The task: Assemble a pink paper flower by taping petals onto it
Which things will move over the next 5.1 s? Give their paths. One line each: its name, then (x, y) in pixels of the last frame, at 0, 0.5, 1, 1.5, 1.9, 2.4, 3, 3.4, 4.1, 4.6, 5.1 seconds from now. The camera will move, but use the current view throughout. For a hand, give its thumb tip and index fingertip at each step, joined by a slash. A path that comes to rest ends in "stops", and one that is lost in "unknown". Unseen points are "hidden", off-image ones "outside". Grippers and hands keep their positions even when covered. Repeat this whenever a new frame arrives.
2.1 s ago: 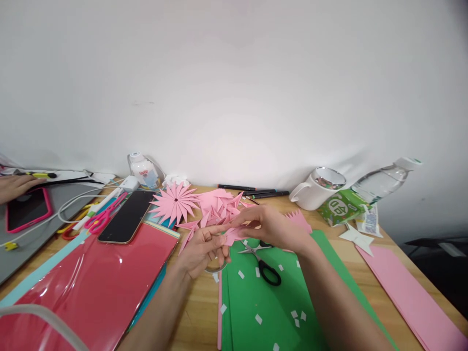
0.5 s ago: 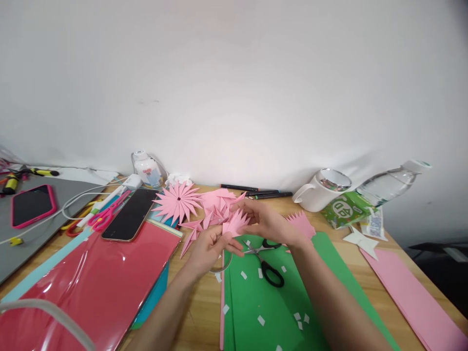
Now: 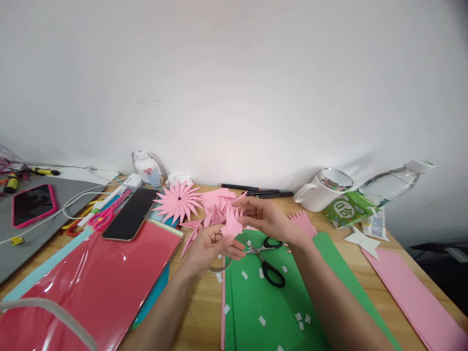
pink folded paper petal fan: (232, 223) (231, 222) (226, 220) (224, 218) (224, 216) (228, 218) stops
left hand: (238, 237)/(235, 238) (237, 235)/(232, 241) (235, 231)/(228, 238) (227, 232)/(227, 237) (227, 229)/(226, 234) (230, 233)/(227, 238) (231, 237)/(227, 245) (231, 233)/(227, 243) (227, 234)/(230, 241) (227, 234)/(230, 238) (227, 234)/(231, 234)
right hand: (238, 222)/(231, 209) (237, 219)/(234, 209) (236, 223)/(233, 225) (235, 219)/(235, 227) (254, 240)/(254, 245) (251, 239)/(251, 244) (236, 219)/(248, 206) (235, 222)/(251, 205) (240, 224)/(240, 231) (235, 226)/(232, 231) (236, 227)/(233, 232)

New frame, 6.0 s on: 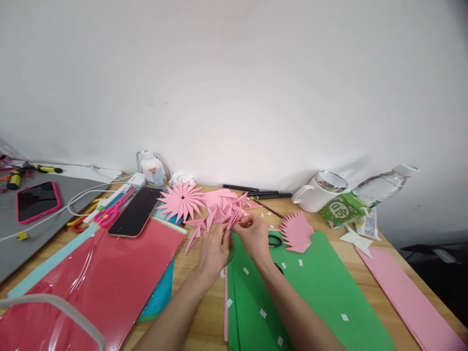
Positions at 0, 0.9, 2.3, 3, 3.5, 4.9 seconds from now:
right hand: (235, 223)/(239, 225) (240, 219)/(241, 210) (228, 221)/(233, 216) (229, 220)/(234, 218) (228, 222)/(233, 218) (230, 217)/(231, 221)

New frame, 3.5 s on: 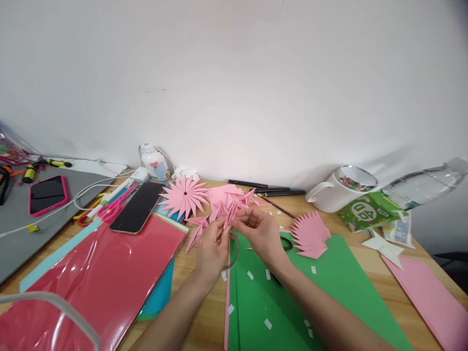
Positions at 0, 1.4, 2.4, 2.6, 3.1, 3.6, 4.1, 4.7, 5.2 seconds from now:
right hand: (229, 222)/(236, 218) (232, 217)/(234, 221) (234, 217)/(236, 225) (235, 217)/(237, 225) (235, 216)/(237, 226) (238, 217)/(239, 226) (235, 217)/(237, 225) (238, 220)/(240, 220) (239, 219)/(234, 220)

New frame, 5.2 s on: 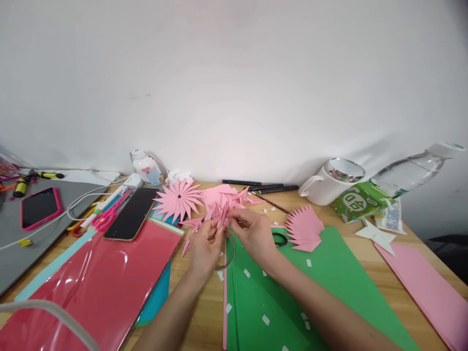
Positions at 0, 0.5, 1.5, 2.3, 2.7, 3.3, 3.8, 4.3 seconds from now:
left hand: (225, 227)/(224, 227) (225, 228)/(225, 228) (224, 227)/(224, 228) (227, 233)/(228, 236) (226, 234)/(228, 236) (229, 232)/(223, 238) (232, 231)/(228, 236) (238, 236)/(229, 242)
right hand: (231, 219)/(226, 221) (228, 220)/(225, 217) (232, 217)/(228, 221) (235, 229)/(236, 232) (232, 231)/(235, 232) (236, 221)/(239, 229) (232, 228)/(232, 215) (230, 232)/(236, 226)

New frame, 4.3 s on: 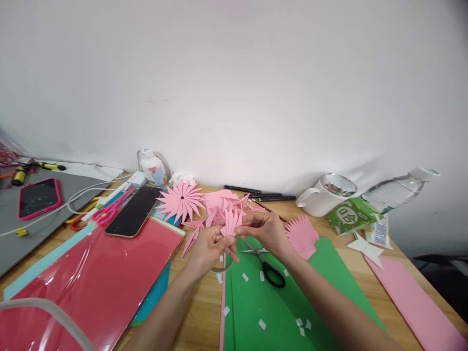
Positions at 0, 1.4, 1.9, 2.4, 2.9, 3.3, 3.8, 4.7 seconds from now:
pink folded paper petal fan: (232, 223) (219, 211) (199, 207) (212, 209) (213, 213) (205, 209) (194, 206) (188, 206)
thin roll of white double-sided tape: (221, 256) (221, 256) (216, 253) (226, 233) (223, 228) (220, 231) (215, 225) (215, 228)
left hand: (243, 238)/(232, 244) (228, 223)/(224, 233) (210, 212)/(209, 216) (219, 218)/(216, 227) (218, 222)/(215, 226) (210, 219)/(207, 228) (203, 213)/(202, 224) (198, 212)/(198, 223)
right hand: (236, 233)/(240, 228) (243, 215)/(241, 227) (230, 257)/(227, 254) (236, 230)/(234, 227) (221, 236)/(226, 237) (249, 226)/(260, 200) (266, 270)/(259, 260) outside/(202, 312)

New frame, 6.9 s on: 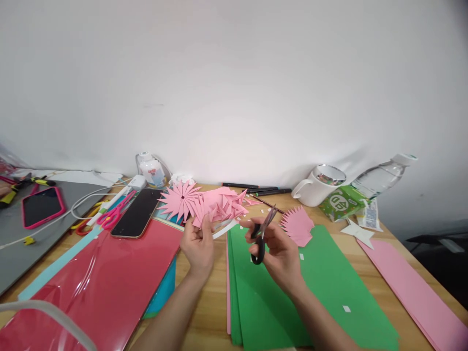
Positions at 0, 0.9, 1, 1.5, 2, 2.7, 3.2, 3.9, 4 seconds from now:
pink folded paper petal fan: (200, 212) (187, 210) (192, 211) (204, 214) (205, 214) (215, 218) (193, 212) (201, 214) (202, 214)
black-handled scissors: (261, 234) (244, 246) (243, 247) (245, 246) (249, 244) (257, 235) (253, 245) (240, 252) (240, 252)
thin roll of white double-sided tape: (224, 229) (214, 225) (218, 228) (224, 231) (226, 231) (231, 236) (215, 226) (221, 231) (221, 231)
left hand: (207, 217)/(206, 224) (194, 215)/(195, 221) (200, 216)/(200, 223) (208, 218)/(208, 223) (210, 220)/(207, 226) (218, 227)/(215, 227) (199, 217)/(198, 222) (205, 219)/(204, 226) (206, 219)/(204, 227)
right hand: (248, 246)/(253, 220) (235, 255)/(235, 236) (233, 257)/(234, 237) (232, 257)/(234, 247) (240, 249)/(238, 241) (241, 240)/(249, 232) (238, 247)/(245, 228) (226, 256)/(231, 244) (226, 256)/(231, 246)

